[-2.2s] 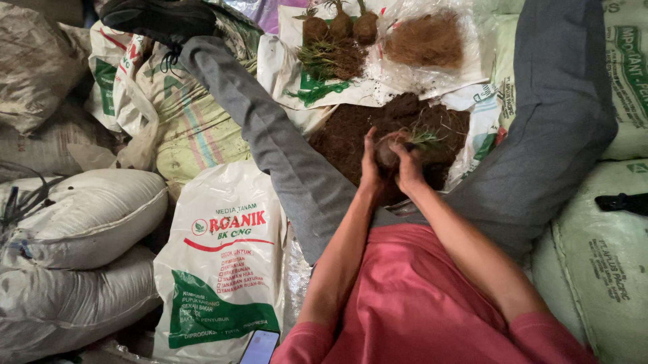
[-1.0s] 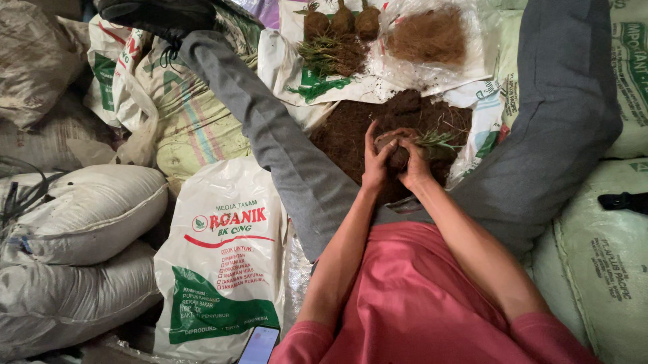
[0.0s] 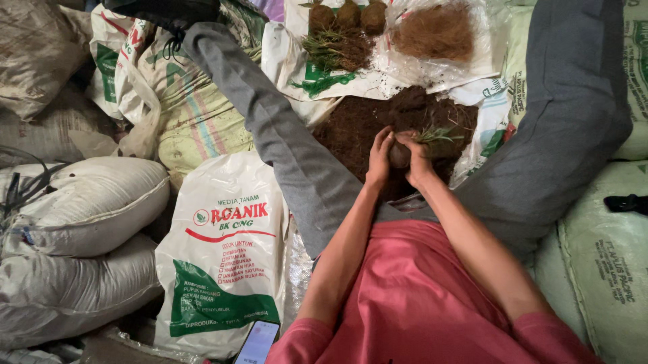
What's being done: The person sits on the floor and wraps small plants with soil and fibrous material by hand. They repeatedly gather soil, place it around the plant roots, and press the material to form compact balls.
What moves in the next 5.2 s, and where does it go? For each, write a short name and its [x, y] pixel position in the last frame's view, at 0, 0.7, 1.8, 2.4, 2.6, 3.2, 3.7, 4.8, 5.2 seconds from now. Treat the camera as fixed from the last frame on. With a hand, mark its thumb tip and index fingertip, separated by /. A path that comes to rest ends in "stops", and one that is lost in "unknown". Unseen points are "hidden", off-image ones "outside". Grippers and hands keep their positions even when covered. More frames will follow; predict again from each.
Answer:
left hand: [390, 135]/[392, 126] [390, 134]/[377, 124] [390, 132]/[396, 131] [377, 132]/[391, 131] [392, 136]/[391, 124] [391, 135]/[391, 122] [380, 136]/[387, 130] [379, 133]/[395, 137] [383, 134]/[397, 137]

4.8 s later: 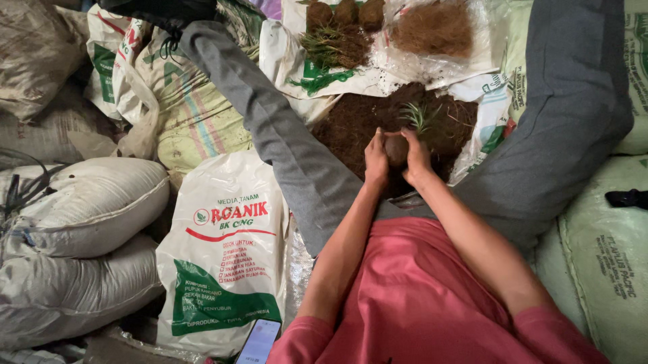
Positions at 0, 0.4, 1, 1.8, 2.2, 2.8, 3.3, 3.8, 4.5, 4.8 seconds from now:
left hand: [378, 131]/[395, 135] [383, 132]/[397, 135] [372, 131]/[382, 129] [377, 133]/[386, 125] [375, 127]/[394, 128] [386, 132]/[397, 129] [378, 133]/[387, 126] stops
right hand: [406, 129]/[395, 135] [406, 131]/[395, 136] [394, 137]/[389, 135] [392, 138]/[393, 133] [394, 136]/[392, 134] [404, 132]/[399, 131] [393, 135]/[392, 134] [404, 127]/[395, 128] [405, 128]/[396, 128] [398, 131]/[392, 127]

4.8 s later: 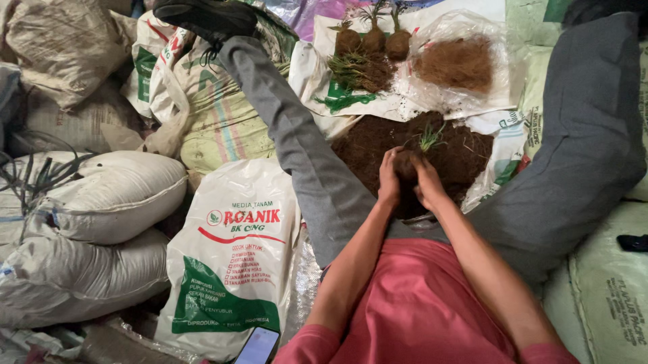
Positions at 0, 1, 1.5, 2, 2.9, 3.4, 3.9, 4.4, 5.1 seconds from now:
left hand: [393, 154]/[403, 149] [371, 154]/[372, 142] [373, 150]/[384, 142] [405, 153]/[402, 149] [400, 153]/[406, 147] [391, 149]/[406, 150] [398, 154]/[403, 150] [401, 155]/[405, 145] [392, 150]/[408, 144]
right hand: [415, 156]/[408, 152] [393, 169]/[404, 156] [395, 167]/[406, 154] [422, 154]/[413, 155] [416, 155]/[414, 150] [397, 168]/[410, 151] [396, 178]/[407, 153] [396, 177]/[406, 151] [392, 166]/[405, 151]

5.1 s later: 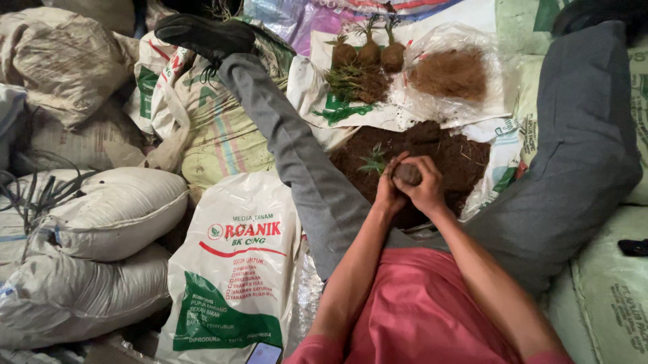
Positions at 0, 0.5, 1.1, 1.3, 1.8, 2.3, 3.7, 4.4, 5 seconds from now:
right hand: [393, 176]/[405, 161] [396, 177]/[402, 163] [398, 174]/[402, 163] [400, 172]/[402, 164] [404, 171]/[405, 161] [411, 161]/[411, 156] [423, 165]/[417, 163] [386, 185]/[400, 156] [388, 183]/[402, 160]

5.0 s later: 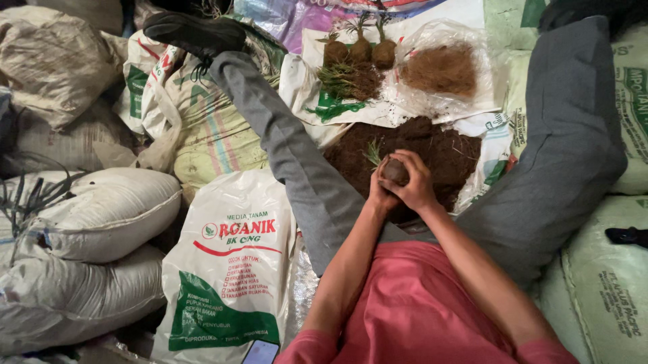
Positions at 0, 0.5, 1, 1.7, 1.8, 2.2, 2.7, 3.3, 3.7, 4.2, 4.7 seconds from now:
left hand: [385, 158]/[399, 157] [388, 159]/[405, 155] [385, 158]/[400, 150] [388, 160]/[403, 150] [385, 158]/[403, 150] [390, 161]/[400, 150] [393, 163]/[407, 159] [394, 160]/[406, 154] [397, 158]/[399, 148] [398, 157]/[398, 145] [388, 156]/[400, 147]
right hand: [381, 179]/[394, 156] [387, 177]/[395, 161] [386, 176]/[391, 162] [395, 170]/[395, 162] [395, 169]/[396, 162] [394, 168]/[398, 158] [401, 164]/[400, 160] [402, 163]/[403, 157] [397, 163]/[404, 157] stops

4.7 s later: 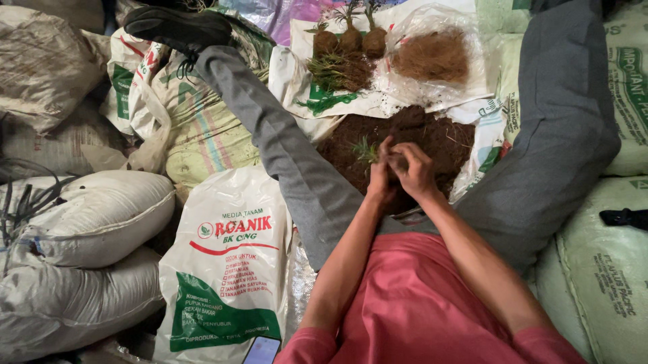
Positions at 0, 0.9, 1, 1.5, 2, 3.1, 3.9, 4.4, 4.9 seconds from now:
left hand: [380, 147]/[392, 138] [381, 151]/[390, 140] [384, 150]/[393, 141] [382, 151]/[392, 142] [378, 150]/[392, 142] [385, 156]/[394, 154] [389, 148]/[401, 147] [379, 151]/[381, 138] [383, 151]/[389, 137]

